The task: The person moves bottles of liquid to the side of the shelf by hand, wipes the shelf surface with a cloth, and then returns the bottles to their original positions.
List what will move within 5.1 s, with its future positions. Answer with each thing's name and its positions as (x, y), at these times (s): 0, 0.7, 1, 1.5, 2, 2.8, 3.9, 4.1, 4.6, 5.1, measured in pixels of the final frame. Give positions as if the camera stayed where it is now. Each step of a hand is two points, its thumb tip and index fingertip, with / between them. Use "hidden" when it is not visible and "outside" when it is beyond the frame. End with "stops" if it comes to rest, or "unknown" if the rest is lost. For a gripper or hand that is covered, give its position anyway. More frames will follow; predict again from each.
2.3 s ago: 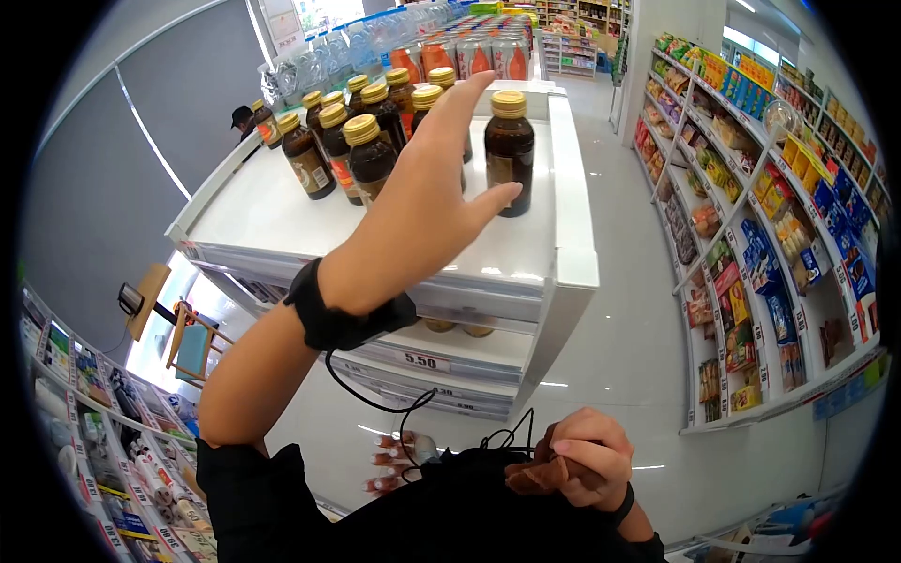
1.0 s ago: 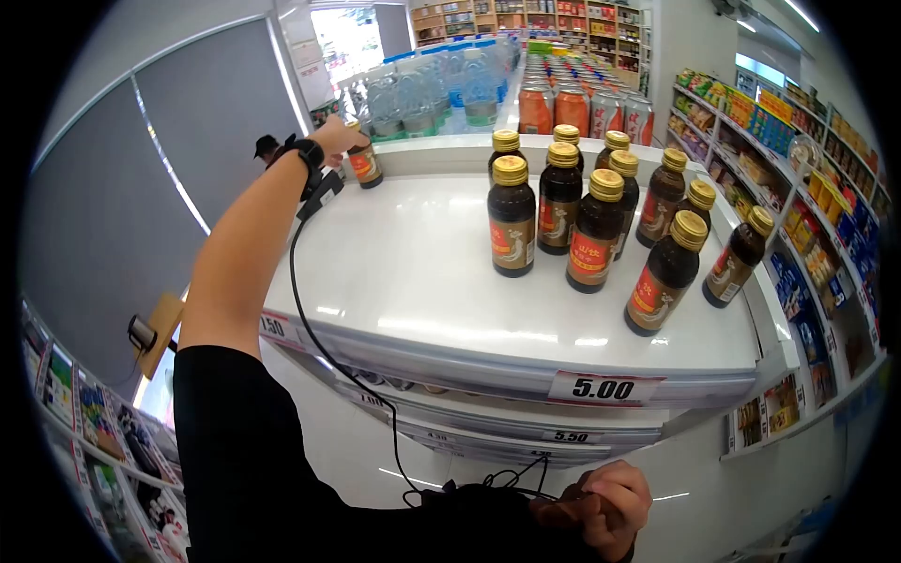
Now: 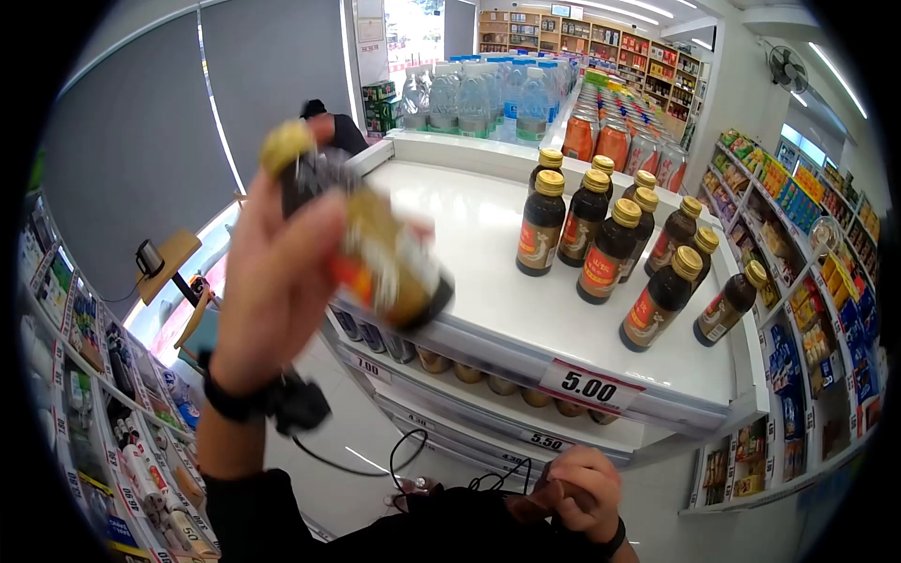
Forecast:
brown glass bottle with gold cap: (363, 236) (527, 486) (534, 483) (537, 502) (562, 493) (558, 512) (549, 520) (530, 478) (569, 283) (575, 273)
brown cloth: (552, 500) (560, 469) (563, 479) (582, 510) (595, 509) (586, 522) (619, 518) (617, 509) (640, 521) (658, 522)
left hand: (316, 256)/(344, 163) (556, 521)/(531, 412) (557, 517)/(541, 416) (544, 542)/(576, 435) (585, 516)/(598, 408) (556, 553)/(617, 453) (539, 551)/(570, 504) (477, 479)/(547, 445) (613, 305)/(576, 244) (610, 285)/(572, 248)
right hand: (546, 491)/(550, 463) (538, 469)/(553, 432) (563, 454)/(555, 442) (588, 478)/(560, 455) (604, 485)/(625, 440) (576, 507)/(602, 499) (624, 499)/(610, 487) (657, 478)/(636, 470) (658, 510)/(646, 493) (677, 513)/(666, 498)

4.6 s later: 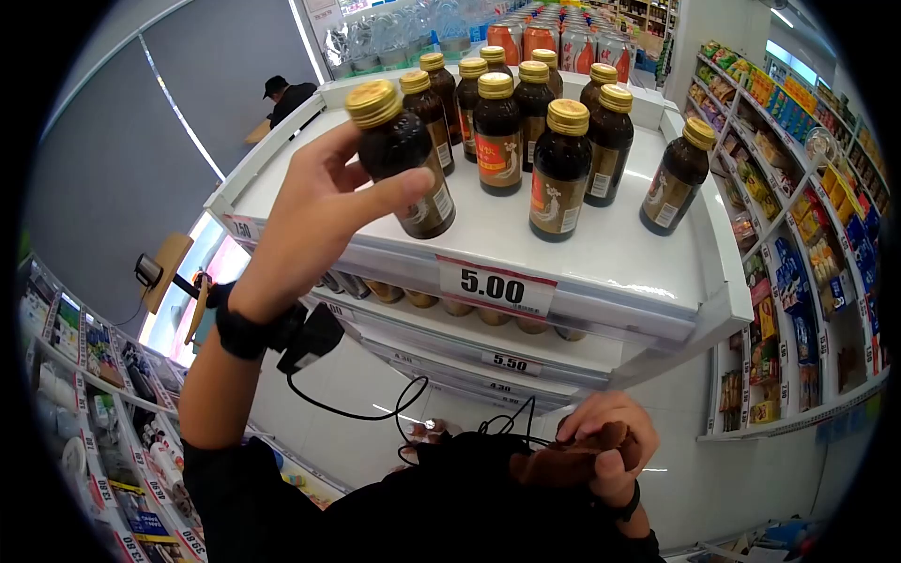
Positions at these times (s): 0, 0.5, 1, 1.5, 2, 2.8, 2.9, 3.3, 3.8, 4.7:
brown glass bottle with gold cap: (405, 166) (448, 162) (435, 160) (449, 159) stops
brown cloth: (574, 460) (607, 464) (583, 464) (440, 409) (319, 354) (250, 137) (258, 149) (270, 171) (351, 148) (334, 124)
left hand: (435, 174)/(417, 127) (474, 162)/(448, 139) (442, 172)/(407, 132) (457, 457)/(463, 467) (304, 384)/(321, 341) (242, 154)/(251, 129) (252, 159)/(261, 137) (269, 175)/(271, 175) (343, 154)/(376, 121) (351, 109)/(342, 110)
right hand: (597, 448)/(585, 423) (631, 455)/(619, 431) (606, 460)/(596, 433) (426, 401)/(436, 340) (305, 426)/(317, 326) (410, 371)/(407, 364) (412, 367)/(408, 360) (430, 373)/(424, 365) (424, 375)/(419, 367) (440, 363)/(438, 352)

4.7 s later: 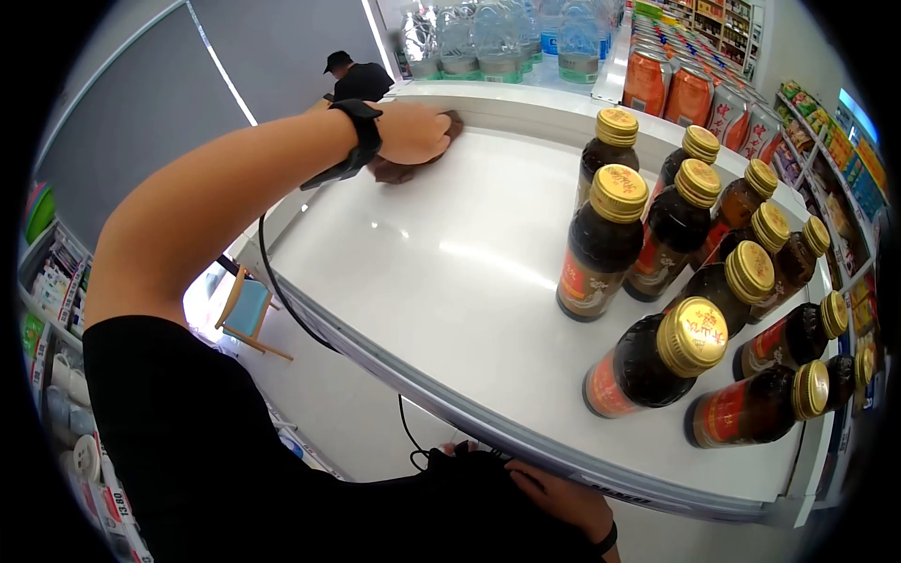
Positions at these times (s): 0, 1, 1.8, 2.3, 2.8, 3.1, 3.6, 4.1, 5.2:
brown cloth: (415, 152) (371, 169) (310, 252) (317, 251) (328, 245) (356, 261) (399, 297) (471, 264) (373, 170)
left hand: (442, 135)/(427, 133) (409, 134)/(379, 140) (337, 191)/(299, 203) (312, 248)/(324, 213) (330, 236)/(312, 219) (353, 259)/(342, 239) (395, 312)/(420, 290) (460, 308)/(476, 254) (367, 183)/(413, 141)
right hand: (516, 477)/(515, 462) (511, 485)/(510, 474) (484, 490)/(480, 481) (478, 487)/(472, 477) (484, 484)/(478, 474) (480, 483)/(474, 473) stops

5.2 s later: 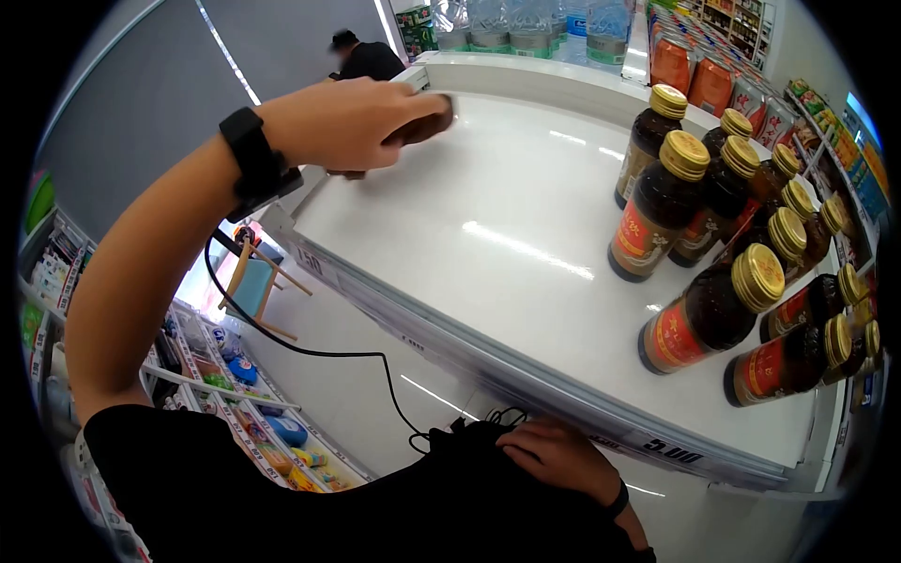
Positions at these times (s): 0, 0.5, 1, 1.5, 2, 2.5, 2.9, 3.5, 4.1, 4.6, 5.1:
brown cloth: (415, 129) (502, 146) (461, 114) (336, 201) (336, 218) (359, 206) (375, 179) (422, 132) (447, 97) (373, 243) (422, 218)
left hand: (410, 142)/(458, 103) (454, 141)/(519, 137) (443, 92)/(503, 87) (299, 203)/(339, 172) (287, 218)/(316, 192) (314, 192)/(324, 183) (339, 157)/(345, 154) (401, 119)/(398, 117) (412, 86)/(426, 84) (341, 259)/(388, 216) (395, 197)/(425, 193)
right hand: (508, 452)/(503, 443) (515, 451)/(509, 443) (509, 457)/(506, 448) (497, 451)/(494, 443) (493, 445)/(490, 438) (503, 439)/(497, 432) (502, 438)/(496, 431) (507, 442)/(500, 431) (512, 446)/(510, 436) (511, 442)/(507, 432) (506, 436)/(497, 425)

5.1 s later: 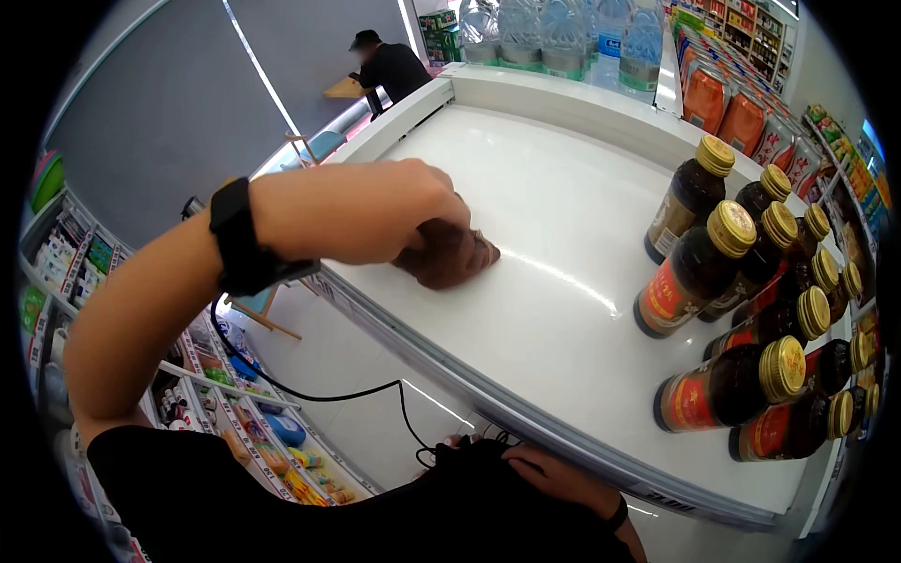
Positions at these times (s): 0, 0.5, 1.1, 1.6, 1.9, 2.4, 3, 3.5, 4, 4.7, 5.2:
brown cloth: (448, 252) (491, 153) (554, 207) (584, 228) (558, 165) (485, 136) (456, 235) (372, 237) (417, 191) (378, 247) (420, 183)
left hand: (420, 227)/(452, 224) (478, 140)/(503, 139) (574, 201)/(568, 180) (580, 237)/(567, 195) (573, 164)/(558, 139) (513, 128)/(473, 130) (440, 246)/(439, 218) (331, 248)/(360, 229) (384, 189)/(433, 178) (330, 251)/(370, 224) (395, 178)/(434, 171)
right hand: (511, 466)/(504, 454) (521, 471)/(514, 460) (524, 486)/(518, 473) (526, 470)/(521, 454) (534, 465)/(535, 443) (534, 487)/(528, 475) (515, 494)/(511, 485) (509, 488)/(506, 480) (511, 480)/(506, 472) (500, 478)/(493, 469) (508, 473)/(502, 463)

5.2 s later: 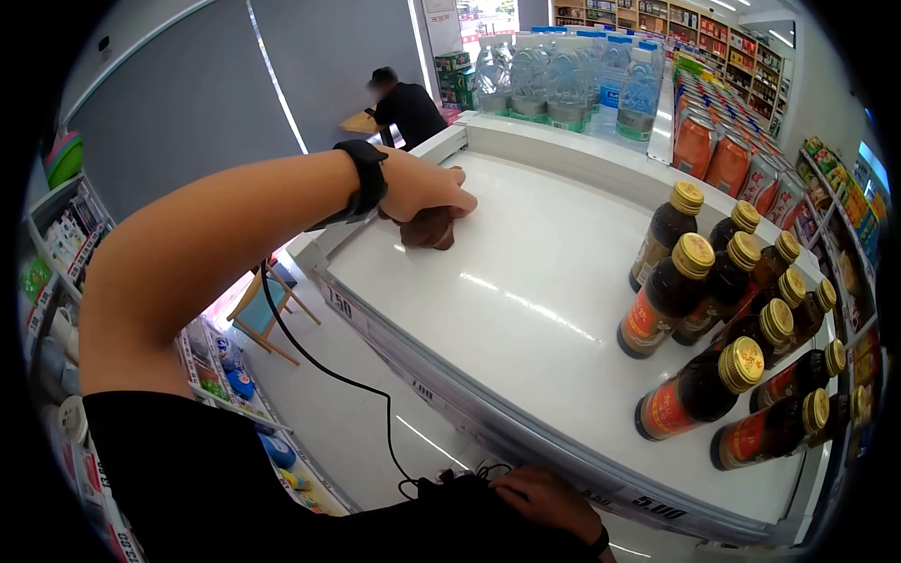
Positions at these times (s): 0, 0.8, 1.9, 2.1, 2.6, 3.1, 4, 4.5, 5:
brown cloth: (429, 224) (468, 183) (503, 306) (509, 302) (495, 293) (491, 273) (420, 252) (449, 268) (463, 265)
left hand: (408, 218)/(442, 213) (447, 177)/(489, 176) (466, 294)/(510, 287) (434, 356)/(474, 323) (466, 413)/(469, 381) (476, 411)/(467, 390) (472, 406)/(478, 374) (475, 408)/(478, 384) (477, 400)/(478, 377)
right hand: (499, 493)/(493, 484) (513, 497)/(507, 486) (488, 501)/(483, 491) (474, 513)/(466, 501) (435, 474)/(413, 433) (455, 383)/(504, 317) (377, 346)/(424, 305) (431, 318)/(441, 272) (447, 320)/(448, 293)

